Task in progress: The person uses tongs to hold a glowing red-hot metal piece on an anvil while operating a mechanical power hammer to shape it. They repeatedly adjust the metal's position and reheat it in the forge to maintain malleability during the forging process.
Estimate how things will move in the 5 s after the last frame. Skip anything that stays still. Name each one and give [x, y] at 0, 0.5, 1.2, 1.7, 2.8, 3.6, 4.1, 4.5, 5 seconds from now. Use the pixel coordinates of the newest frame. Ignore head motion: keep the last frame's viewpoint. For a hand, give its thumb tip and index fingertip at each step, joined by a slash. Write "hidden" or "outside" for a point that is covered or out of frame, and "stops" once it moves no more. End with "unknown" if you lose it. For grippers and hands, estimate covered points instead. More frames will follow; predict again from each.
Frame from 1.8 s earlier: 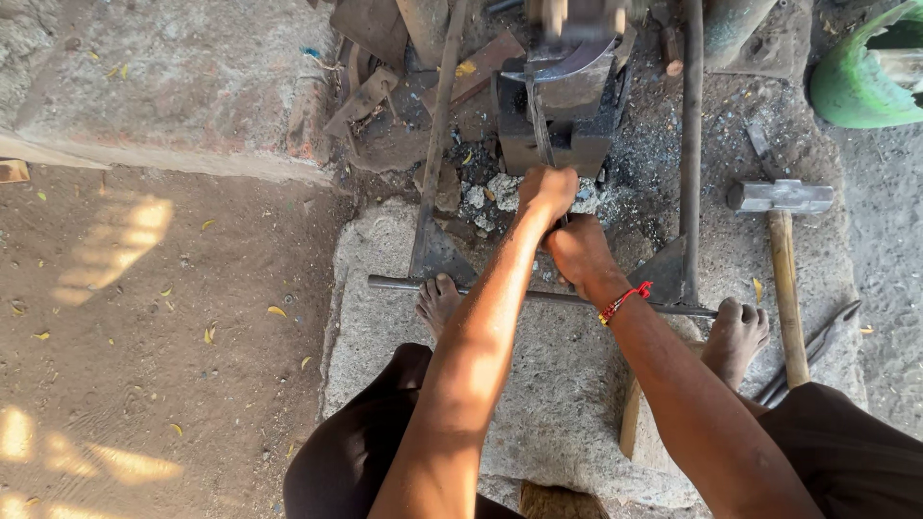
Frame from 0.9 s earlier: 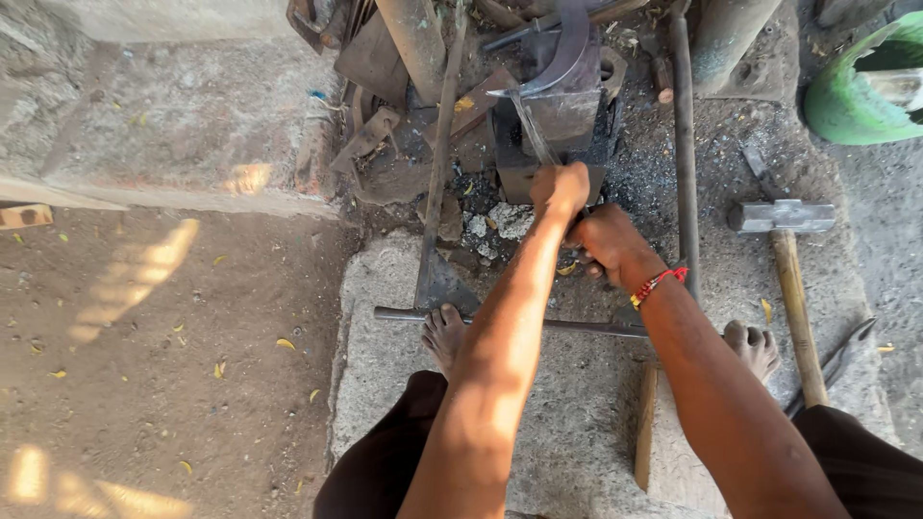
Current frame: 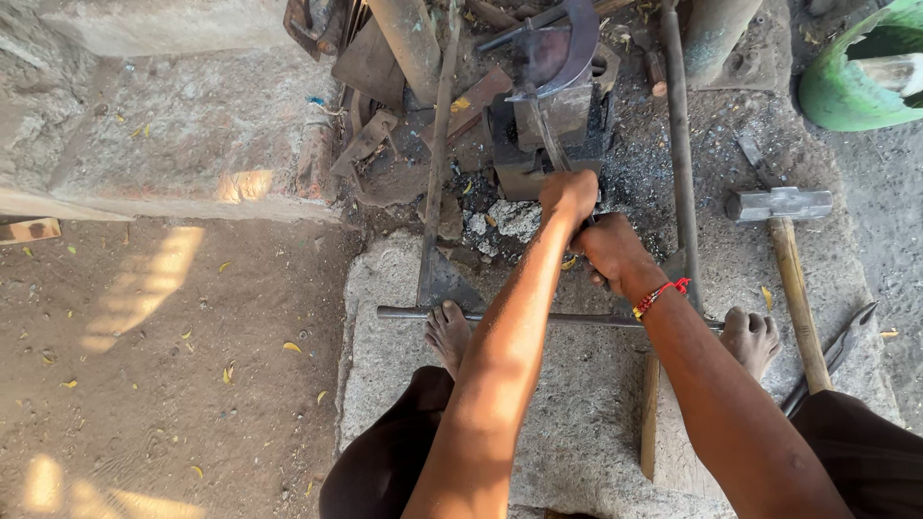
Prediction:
long metal tongs: [555, 154] [555, 155] [550, 160] [543, 164] [530, 179] [533, 189] [525, 181] [531, 167] [536, 168]
curved sickle blade: [578, 58] [570, 77] [578, 69] [577, 74] [580, 87] [591, 88] [577, 79] [579, 68] [585, 70]
left hand: [579, 180]/[567, 188] [581, 182]/[569, 190] [571, 190]/[562, 198] [565, 192]/[557, 204] [552, 217]/[548, 218] [551, 230]/[545, 240] [545, 215]/[542, 226] [554, 199]/[548, 209] [559, 201]/[556, 212]
right hand: [567, 242]/[574, 253] [569, 245]/[573, 253] [557, 252]/[562, 264] [552, 263]/[555, 261] [522, 272]/[524, 266] [518, 278]/[518, 285] [525, 270]/[527, 279] [531, 256]/[530, 263] [533, 255]/[530, 264]

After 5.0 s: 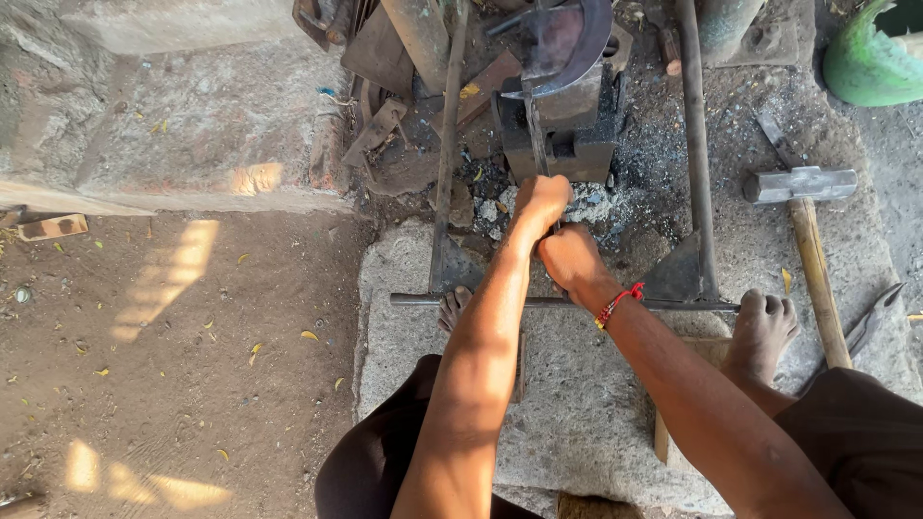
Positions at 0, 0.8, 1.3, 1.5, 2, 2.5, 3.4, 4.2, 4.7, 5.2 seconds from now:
long metal tongs: [539, 156] [537, 149] [547, 151] [547, 152] [543, 151] [551, 147] [557, 124] [546, 142] [535, 146] [530, 155]
curved sickle blade: [588, 49] [586, 41] [582, 56] [592, 50] [588, 51] [578, 51] [568, 45] [562, 50] stops
left hand: [565, 189]/[563, 200] [564, 184]/[564, 196] [573, 177]/[573, 191] [573, 184]/[572, 197] [566, 182]/[567, 196] [572, 171]/[566, 183] [582, 143]/[573, 162] [570, 158]/[562, 173] [563, 165]/[554, 184] [553, 178]/[548, 192]
right hand: [538, 245]/[536, 255] [549, 248]/[552, 247] [566, 250]/[566, 249] [555, 250]/[558, 253] [550, 247]/[548, 258] [561, 233]/[559, 246] [580, 211]/[583, 219] [561, 228]/[566, 234] [551, 236]/[554, 244] [538, 252]/[547, 251]

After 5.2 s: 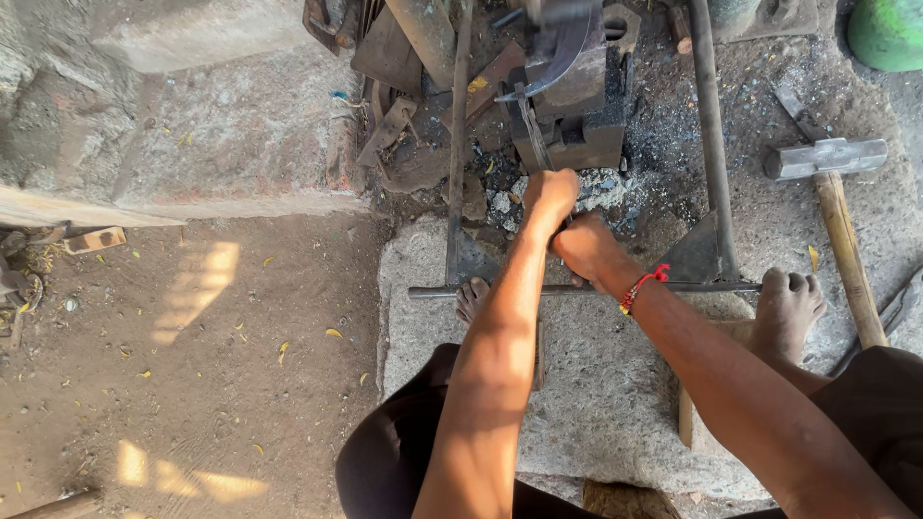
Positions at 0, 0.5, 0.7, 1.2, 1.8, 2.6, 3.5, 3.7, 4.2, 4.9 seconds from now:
long metal tongs: [539, 151] [526, 165] [523, 171] [534, 158] [537, 145] [538, 154] [535, 164] [535, 170] [534, 168] [540, 161]
curved sickle blade: [568, 50] [563, 55] [561, 69] [570, 54] [574, 46] [580, 58] [596, 55] [596, 58] [590, 59] [583, 56]
left hand: [564, 174]/[560, 187] [548, 198]/[550, 210] [544, 203]/[543, 216] [555, 188]/[552, 199] [563, 181]/[560, 193] [561, 191]/[557, 202] [556, 205]/[554, 211] [555, 209]/[553, 217] [554, 208]/[556, 216] [563, 193]/[564, 203]
right hand: [550, 248]/[559, 247] [535, 260]/[533, 272] [531, 262]/[535, 267] [554, 260]/[551, 259] [552, 250]/[551, 248] [532, 245]/[539, 251] [527, 259]/[526, 254] [519, 257]/[523, 259] [524, 258]/[528, 258] [547, 263]/[546, 264]

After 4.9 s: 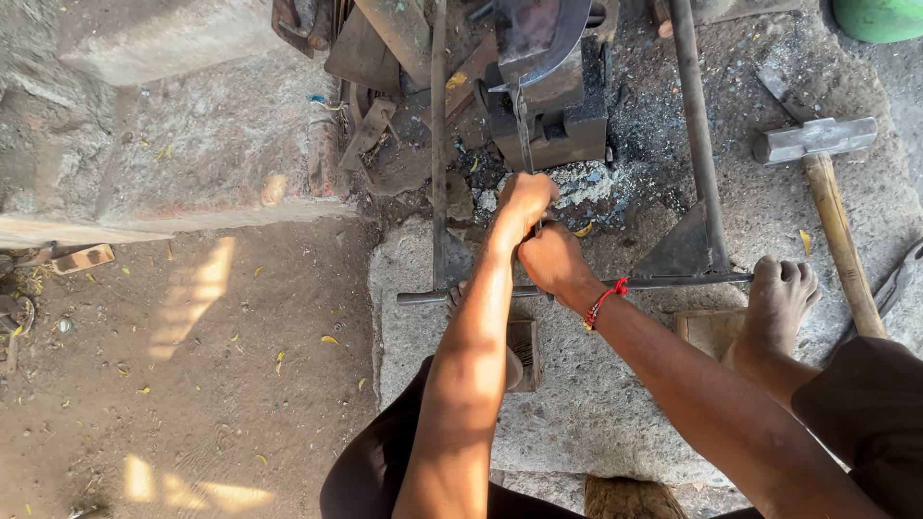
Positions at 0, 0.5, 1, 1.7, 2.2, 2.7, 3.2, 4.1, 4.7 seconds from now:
long metal tongs: [526, 154] [535, 143] [542, 123] [535, 118] [518, 126] [506, 136] [518, 127] [520, 127] [518, 136]
curved sickle blade: [564, 40] [569, 34] [564, 19] [536, 31] [531, 33] [529, 38] [528, 33] [539, 30] [542, 48]
left hand: [552, 188]/[554, 197] [560, 177]/[564, 193] [571, 146]/[571, 163] [565, 129]/[559, 149] [552, 135]/[548, 156] [542, 160]/[540, 176] [549, 137]/[545, 159] [555, 137]/[549, 157] [548, 154]/[537, 170]
right hand: [540, 259]/[540, 261] [544, 242]/[542, 254] [554, 224]/[563, 235] [577, 202]/[584, 205] [559, 214]/[565, 218] [544, 231]/[552, 235] [552, 219]/[560, 223] [551, 220]/[557, 226] [538, 230]/[546, 239]

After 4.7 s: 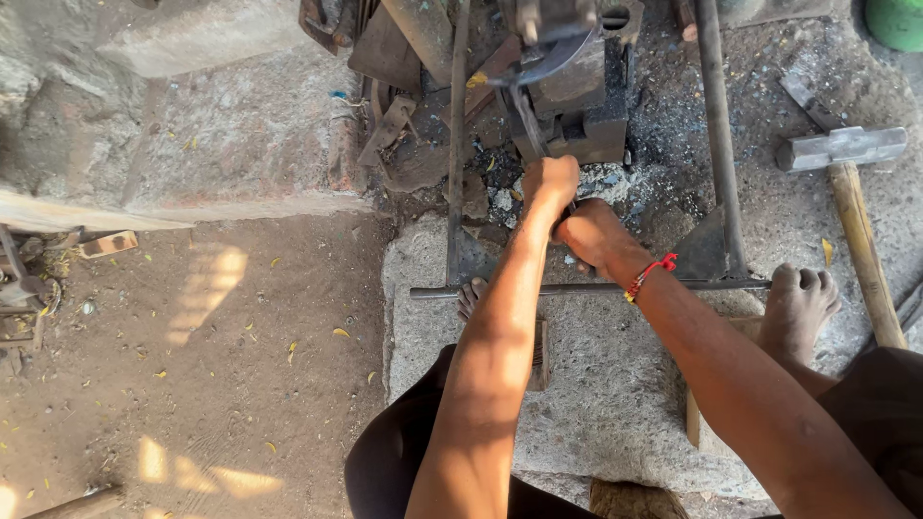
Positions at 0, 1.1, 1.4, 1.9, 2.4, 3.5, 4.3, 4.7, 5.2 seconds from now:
long metal tongs: [535, 140] [528, 134] [521, 125] [524, 130] [530, 134] [537, 143] [545, 139] [553, 133] [563, 125]
curved sickle blade: [562, 53] [546, 47] [546, 39] [555, 39] [564, 42] [582, 48] [579, 46] [579, 46] [579, 34]
left hand: [564, 159]/[551, 175] [557, 150]/[552, 166] [551, 147]/[548, 162] [552, 153]/[548, 166] [561, 160]/[557, 173] [565, 175]/[564, 190] [571, 161]/[566, 176] [581, 148]/[574, 168] [596, 140]/[592, 156]
right hand: [551, 233]/[559, 242] [549, 224]/[554, 230] [536, 218]/[546, 225] [540, 224]/[549, 233] [544, 229]/[555, 239] [548, 242]/[553, 240] [559, 236]/[563, 241] [567, 226]/[570, 232] [591, 213]/[596, 220]

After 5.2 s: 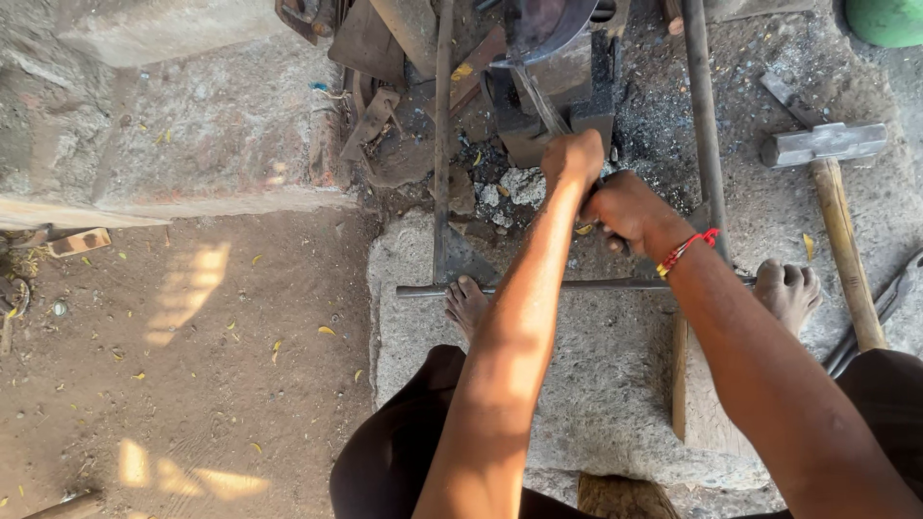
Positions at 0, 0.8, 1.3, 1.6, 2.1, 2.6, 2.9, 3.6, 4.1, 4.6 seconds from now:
long metal tongs: [552, 121] [564, 93] [550, 104] [547, 108] [538, 150] [622, 233] [671, 251] [612, 148] [594, 164] [613, 141]
curved sickle blade: [568, 26] [556, 11] [546, 19] [543, 16] [549, 39] [690, 66] [686, 61] [550, 26] [542, 59] [579, 41]
left hand: [586, 136]/[581, 152] [604, 101]/[599, 126] [588, 105]/[580, 130] [587, 118]/[580, 139] [576, 154]/[571, 177] [652, 207]/[651, 232] [682, 223]/[698, 247] [561, 288]/[566, 277] [560, 348]/[557, 329] [715, 279]/[712, 246]
right hand: [581, 213]/[586, 220] [616, 175]/[625, 171] [605, 185]/[608, 177] [600, 193]/[606, 188] [583, 243]/[588, 246] [644, 294]/[616, 285] [667, 278]/[639, 266] [586, 206]/[584, 212] [584, 238]/[582, 222] [598, 218]/[595, 207]

